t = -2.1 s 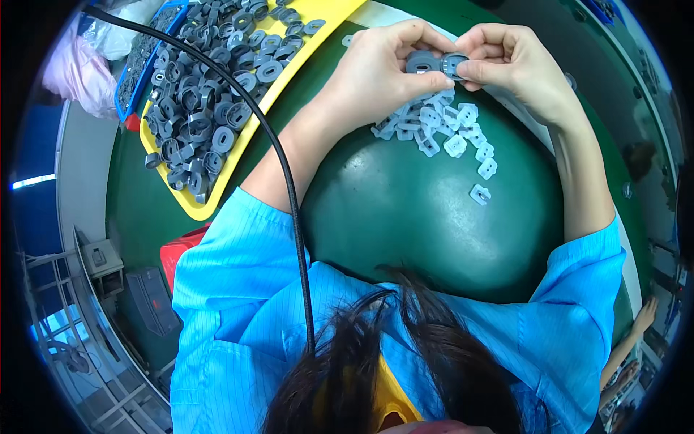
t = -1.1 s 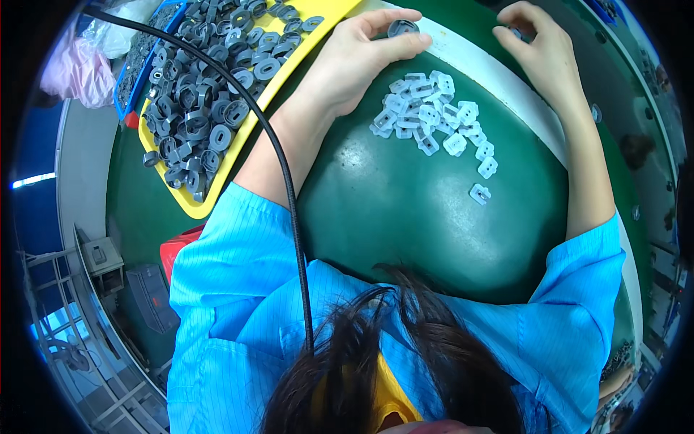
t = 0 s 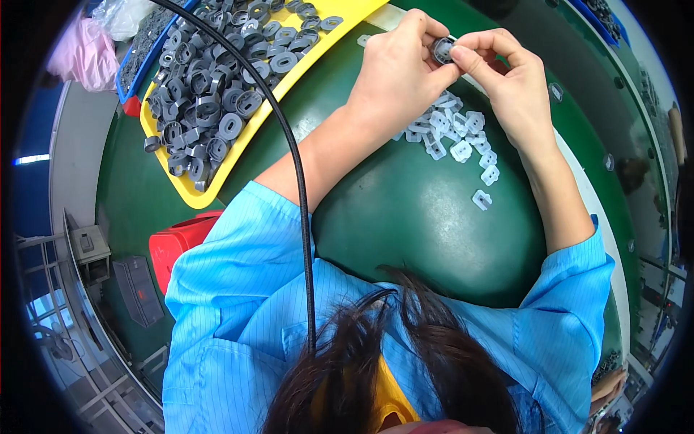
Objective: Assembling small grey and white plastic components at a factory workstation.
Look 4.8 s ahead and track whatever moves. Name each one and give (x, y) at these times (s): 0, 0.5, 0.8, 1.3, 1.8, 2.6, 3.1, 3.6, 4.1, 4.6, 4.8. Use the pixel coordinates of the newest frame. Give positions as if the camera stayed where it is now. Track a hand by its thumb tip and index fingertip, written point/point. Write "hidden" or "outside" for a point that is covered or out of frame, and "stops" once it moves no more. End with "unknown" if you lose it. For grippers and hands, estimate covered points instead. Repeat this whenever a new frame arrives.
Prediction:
grey oval plastic housing: (444, 50) (457, 65) (470, 74) (443, 57) (470, 82) (518, 56) (530, 50) (544, 67) stops
grey oval plastic housing: hidden hidden hidden hidden hidden hidden hidden outside (423, 39) (447, 48) (451, 44)
grey oval plastic housing: hidden hidden hidden hidden hidden hidden hidden hidden (400, 52) (424, 62) (428, 58)
white plastic insert: (446, 50) (453, 63) (461, 72) (445, 58) (462, 81) hidden hidden hidden hidden hidden hidden
white plastic insert: hidden hidden hidden hidden hidden hidden (452, 74) (452, 74) (447, 81) (450, 49) (458, 46)
left hand: (456, 64)/(439, 33) (455, 76)/(454, 47) (465, 80)/(468, 54) (448, 72)/(443, 46) (463, 98)/(470, 68) (457, 96)/(475, 85) (336, 2)/outside (386, 4)/outside (426, 60)/(415, 31) (448, 68)/(436, 35) (452, 66)/(440, 34)
right hand: (452, 54)/(455, 50) (459, 57)/(450, 54) (469, 67)/(464, 67) (456, 64)/(457, 59) (469, 79)/(459, 74) (473, 96)/(469, 82) (521, 51)/(517, 40) (447, 78)/(449, 67) (456, 85)/(462, 78) (454, 53)/(461, 52) (462, 50)/(471, 50)

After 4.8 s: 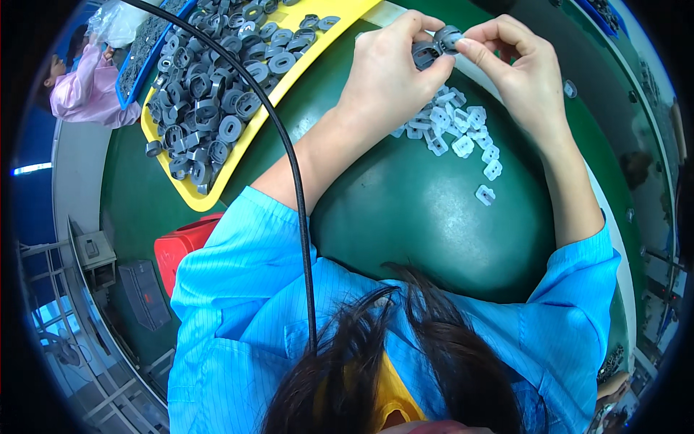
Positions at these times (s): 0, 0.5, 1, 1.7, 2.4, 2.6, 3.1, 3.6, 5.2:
grey oval plastic housing: (448, 39) (455, 44) (455, 54) (458, 42) (450, 55) (492, 33) (588, 119) stops
grey oval plastic housing: (425, 54) (430, 60) (418, 47) hidden hidden (421, 28) (420, 40) (440, 49) (457, 57)
white plastic insert: hidden hidden hidden hidden hidden hidden (459, 107) (443, 47) (457, 57)
left hand: (449, 62)/(436, 29) (454, 66)/(445, 32) (447, 60)/(451, 43) (425, 18)/(443, 26) (422, 19)/(441, 25) (402, 15)/(416, 19) (434, 65)/(436, 27) (444, 72)/(441, 35) (448, 73)/(461, 44)
right hand: (459, 45)/(468, 44) (460, 46)/(456, 43) (456, 56)/(452, 51) (452, 54)/(461, 32) (452, 66)/(450, 43) (487, 37)/(493, 25) (459, 103)/(453, 89) (452, 41)/(453, 38) (469, 53)/(452, 45)

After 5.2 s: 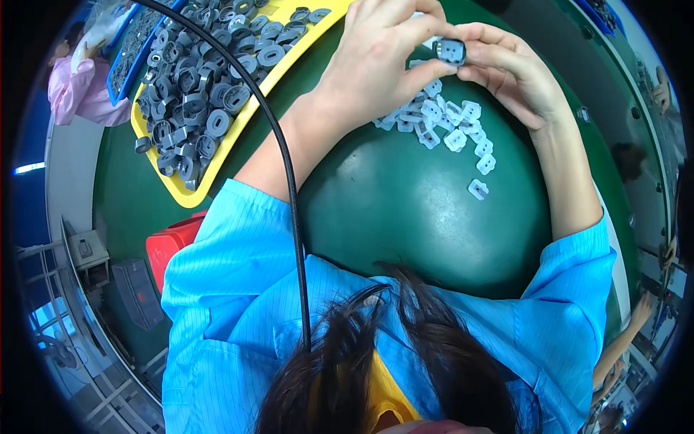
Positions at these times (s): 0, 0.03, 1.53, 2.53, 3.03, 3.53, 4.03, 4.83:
grey oval plastic housing: (450, 51) (450, 50) (618, 186) stops
grey oval plastic housing: hidden hidden (411, 27) (435, 34) (448, 62) (452, 37) (471, 31) hidden
grey oval plastic housing: hidden hidden (391, 41) (419, 52) (417, 62) (426, 47) (435, 33) (415, 50)
white plastic insert: hidden hidden hidden (438, 36) (446, 62) hidden hidden hidden
left hand: (441, 67)/(455, 38) (442, 64)/(451, 34) (418, 52)/(411, 21) (443, 58)/(433, 22) (450, 84)/(457, 50) (420, 19)/(438, 30) (420, 31)/(431, 26) (433, 69)/(428, 38)
right hand: (463, 47)/(445, 40) (465, 45)/(444, 36) (433, 89)/(445, 85) (451, 43)/(455, 36) (455, 62)/(450, 56) (455, 44)/(455, 24) (465, 37)/(467, 17) (452, 63)/(452, 66)

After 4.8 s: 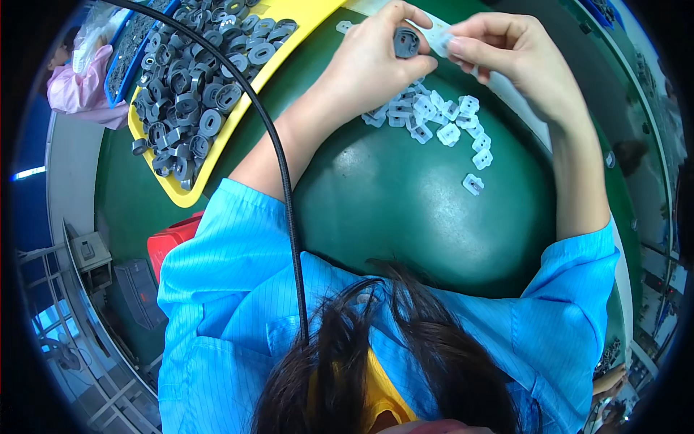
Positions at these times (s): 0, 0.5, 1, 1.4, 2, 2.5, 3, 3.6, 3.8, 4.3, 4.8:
grey oval plastic housing: (406, 42) (425, 47) (435, 48) (433, 46) (495, 29) (607, 169) stops
grey oval plastic housing: hidden hidden hidden hidden hidden hidden hidden (435, 28) (436, 16) (449, 28) (449, 35)
white plastic insert: (440, 39) (430, 50) (433, 48) (435, 46) hidden hidden hidden hidden hidden hidden hidden
white plastic insert: hidden hidden hidden hidden hidden hidden (450, 67) (451, 22) (443, 19) (446, 27) (449, 35)
left hand: (427, 62)/(421, 31) (433, 70)/(440, 31) (433, 73)/(435, 11) (430, 61)/(439, 32) (299, 13)/outside (298, 18)/(286, 16) (309, 1)/(285, 15) (419, 32)/(416, 14) (420, 30)/(430, 15) (430, 35)/(443, 26) (425, 28)/(439, 23)
right hand: (444, 55)/(446, 58) (437, 54)/(444, 50) (433, 43)/(432, 43) (445, 49)/(441, 36) (499, 30)/(499, 14) (433, 64)/(419, 48) (455, 76)/(456, 64) (464, 23)/(460, 28) (454, 27)/(452, 31) (454, 31)/(457, 26) (459, 33)/(449, 27)

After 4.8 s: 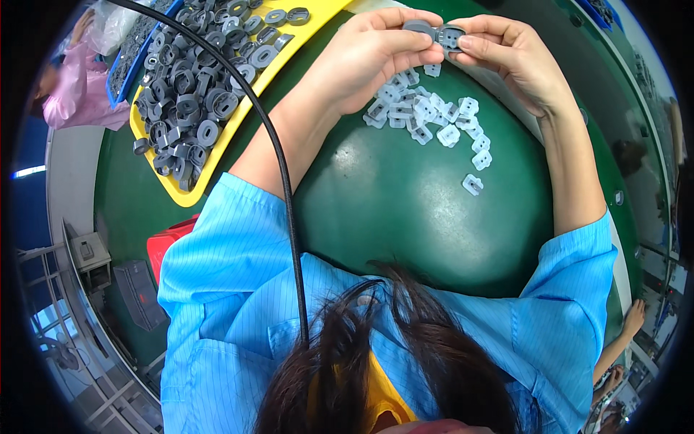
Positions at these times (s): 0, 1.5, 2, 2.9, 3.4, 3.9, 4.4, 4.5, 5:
grey oval plastic housing: (451, 38) (625, 213) stops
grey oval plastic housing: (420, 31) (401, 27) (428, 44) (445, 56) (475, 45) (542, 85) (600, 139) stops
grey oval plastic housing: hidden hidden hidden hidden hidden hidden outside (392, 1) (426, 35)
grey oval plastic housing: hidden hidden hidden hidden hidden hidden outside (372, 14) (407, 50)
white plastic insert: hidden hidden (438, 42) (448, 56) hidden hidden hidden hidden hidden
white plastic insert: (347, 30) (347, 30) (347, 30) (347, 30) (347, 30) (347, 30) (380, 30) (387, 30) (426, 34)
left hand: (427, 31)/(441, 26) (416, 46)/(416, 14) (435, 55)/(429, 29) (446, 68)/(458, 43) (431, 48)/(436, 16) (298, 20)/outside outside (393, 15)/outside (435, 58)/(427, 20)
right hand: (460, 36)/(451, 30) (456, 72)/(436, 59) (448, 48)/(458, 50) (456, 58)/(450, 53) (473, 41)/(458, 29) (462, 15)/(458, 6) (384, 39)/(391, 35) (417, 34)/(426, 37) (434, 37)/(441, 32)

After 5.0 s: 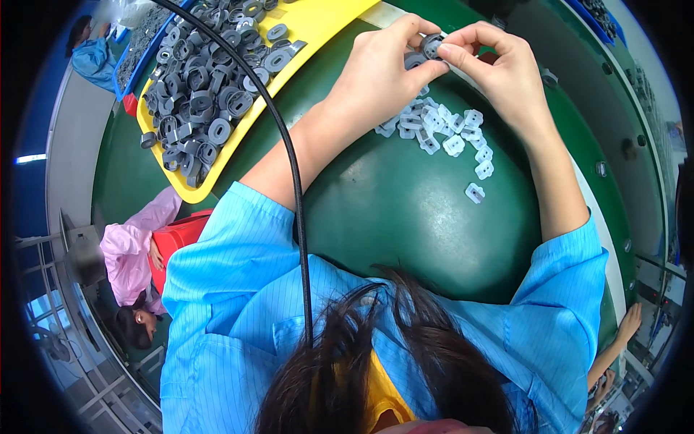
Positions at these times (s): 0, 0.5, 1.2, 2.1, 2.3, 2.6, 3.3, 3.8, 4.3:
grey oval plastic housing: (434, 47) (449, 63) (447, 62) (507, 65) (520, 66) stops
grey oval plastic housing: (415, 61) (427, 70) (415, 61) (409, 32) (410, 33) (421, 39) (439, 56) (443, 68) (451, 66)
white plastic insert: (435, 47) (444, 64) (442, 66) hidden hidden hidden hidden hidden hidden
white plastic insert: hidden hidden hidden (417, 87) (415, 86) (433, 36) (440, 54) (444, 68) (455, 66)
left hand: (442, 70)/(436, 32) (447, 82)/(453, 50) (437, 73)/(445, 35) (393, 16)/(412, 16) (392, 17)/(411, 17) (405, 25)/(423, 24) (426, 44)/(435, 42) (439, 85)/(453, 58) (453, 79)/(459, 48)
right hand: (442, 50)/(449, 44) (447, 59)/(444, 60) (450, 60)/(447, 42) (463, 66)/(459, 49) (428, 93)/(421, 75) (443, 51)/(445, 47) (442, 52)/(443, 51) (446, 76)/(448, 66) (461, 57)/(448, 50)

